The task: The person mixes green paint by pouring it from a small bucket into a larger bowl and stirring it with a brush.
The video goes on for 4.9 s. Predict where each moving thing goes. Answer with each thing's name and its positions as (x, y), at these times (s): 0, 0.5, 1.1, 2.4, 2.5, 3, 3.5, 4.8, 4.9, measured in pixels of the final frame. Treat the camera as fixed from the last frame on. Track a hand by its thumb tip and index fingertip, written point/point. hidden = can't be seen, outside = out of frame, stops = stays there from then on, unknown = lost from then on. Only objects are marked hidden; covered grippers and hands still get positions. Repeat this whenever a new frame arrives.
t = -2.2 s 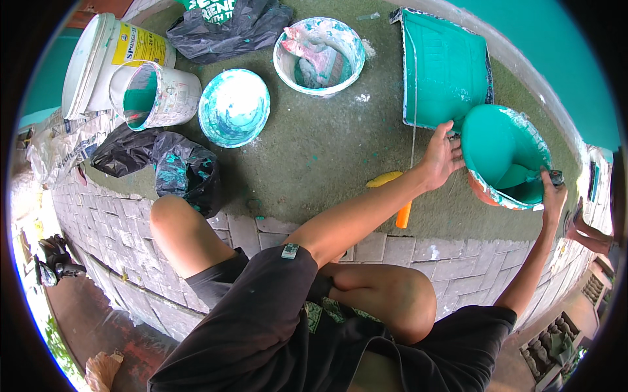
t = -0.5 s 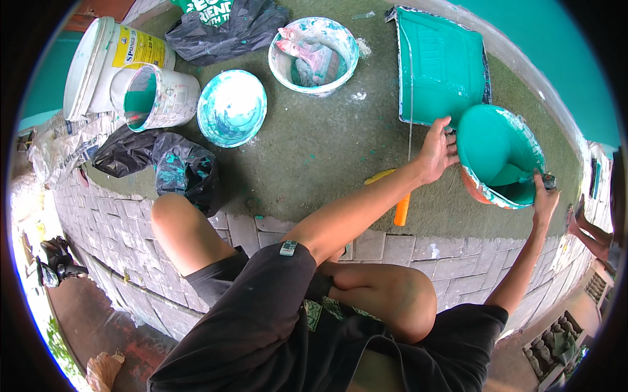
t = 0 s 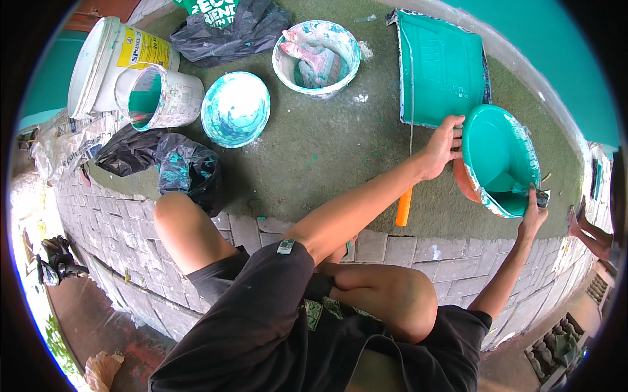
large paint bowl, green inside and orange outside: (498, 162) (492, 164) (483, 172) (316, 160) (316, 160) (320, 164) (322, 163) (293, 158) (293, 158)
paint-covered brush with gray handle: (518, 189) (510, 193) (500, 200) (366, 177) (365, 175) (373, 184) (369, 177) (322, 144) (323, 147)
left hand: (464, 114)/(472, 121) (459, 117)/(468, 125) (448, 125)/(455, 132) (232, 187)/(243, 177) (231, 185)/(242, 175) (260, 197)/(258, 185) (274, 209)/(265, 189) (184, 183)/(176, 162) (148, 199)/(136, 176)
right hand: (530, 188)/(533, 191) (521, 192)/(524, 192) (512, 197)/(511, 202) (362, 176)/(375, 174) (360, 174)/(374, 172) (370, 181)/(395, 157) (377, 187)/(377, 171) (334, 158)/(333, 138) (332, 156)/(332, 138)

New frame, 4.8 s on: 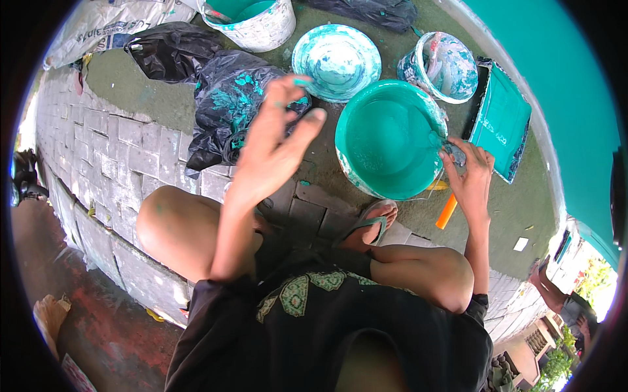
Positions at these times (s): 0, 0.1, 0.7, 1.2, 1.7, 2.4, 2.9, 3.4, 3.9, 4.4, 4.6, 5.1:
paint-covered brush with gray handle: (438, 143) (431, 144) (400, 137) (404, 156) (418, 143) (407, 147) (414, 144) (413, 142) (396, 147) (406, 153) (410, 154) (419, 154)
small white paint bucket with handle: (251, 20) (251, 20) (251, 20) (251, 20) (251, 20) (251, 20) (251, 20) (251, 9) (251, 3) outside (301, 4) (366, 35)
left hand: (319, 116)/(304, 84) (266, 111)/(249, 70) (166, 108)/(150, 85) (188, 115)/(171, 88) (210, 111)/(193, 82) (198, 57)/(213, 44) (196, 22)/(194, 43) (207, 5)/(205, 16) (207, 4)/(203, 10) outside outside outside
right hand: (443, 158)/(451, 143) (436, 155)/(443, 141) (397, 140)/(402, 128) (404, 161)/(408, 148) (419, 151)/(423, 137) (410, 150)/(414, 140) (416, 155)/(424, 145) (410, 151)/(419, 141) (394, 156)/(403, 146) (405, 160)/(412, 151) (409, 162)/(416, 153) (416, 162)/(425, 153)

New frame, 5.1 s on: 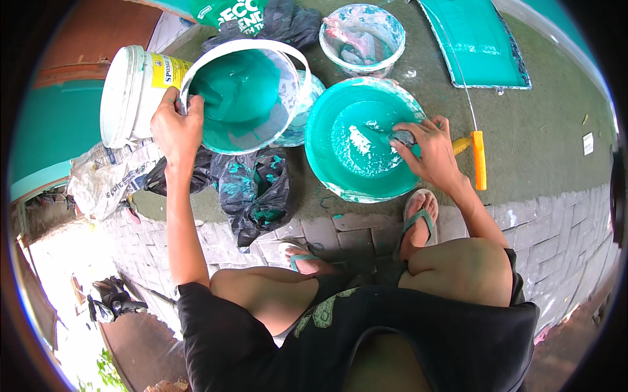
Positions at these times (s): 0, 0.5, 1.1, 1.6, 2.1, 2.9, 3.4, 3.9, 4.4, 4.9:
paint-covered brush with gray handle: (394, 136) (400, 136) (397, 141) (394, 143) (394, 144) (370, 159) (383, 137) (367, 136) (369, 154) (367, 161)
small white paint bucket with handle: (242, 99) (319, 91) (327, 88) (324, 90) (311, 95) (223, 81) (195, 119) (205, 121) (192, 136) (192, 136)
left hand: (195, 94)/(181, 101) (243, 98)/(226, 98) (287, 117)/(265, 112) (257, 100)/(240, 104) (277, 111)/(256, 114) (172, 96)/(177, 97) (168, 134)/(171, 138) (185, 142)/(189, 144) (171, 160)/(188, 167) (191, 194)/(207, 182)
right hand: (396, 145)/(399, 131) (404, 146)/(407, 131) (398, 150)/(403, 135) (397, 153)/(399, 136) (396, 154)/(398, 137) (375, 171)/(370, 157) (386, 142)/(382, 130) (371, 146)/(362, 132) (374, 163)/(368, 149) (370, 165)/(367, 151)

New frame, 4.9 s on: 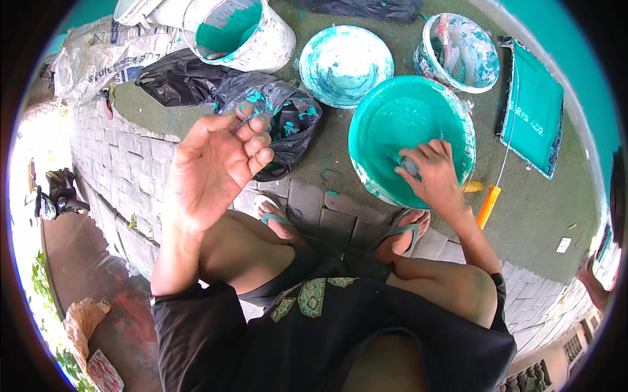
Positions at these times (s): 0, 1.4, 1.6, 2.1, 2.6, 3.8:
paint-covered brush with gray handle: (405, 163) (441, 130) (427, 141) (421, 164) (424, 134) (441, 149)
left hand: (217, 115)/(245, 107) (182, 129)/(213, 115) (178, 133)/(211, 116) (173, 138)/(208, 119) stops
right hand: (405, 168)/(410, 154) (441, 143)/(444, 126) (425, 151)/(429, 136) (421, 174)/(424, 158) (427, 145)/(431, 129) (440, 156)/(445, 139)

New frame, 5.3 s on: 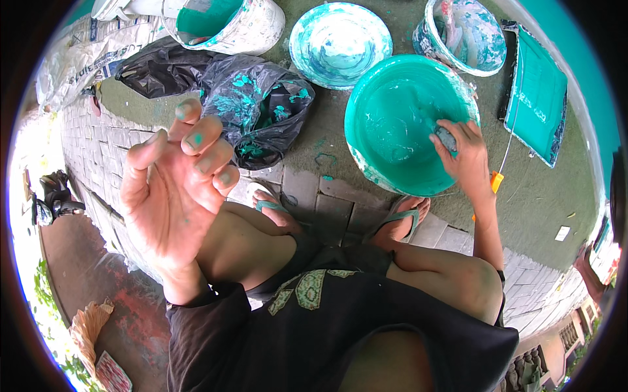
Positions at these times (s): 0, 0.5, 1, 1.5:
paint-covered brush with gray handle: (439, 131) (428, 135) (432, 136) (423, 138)

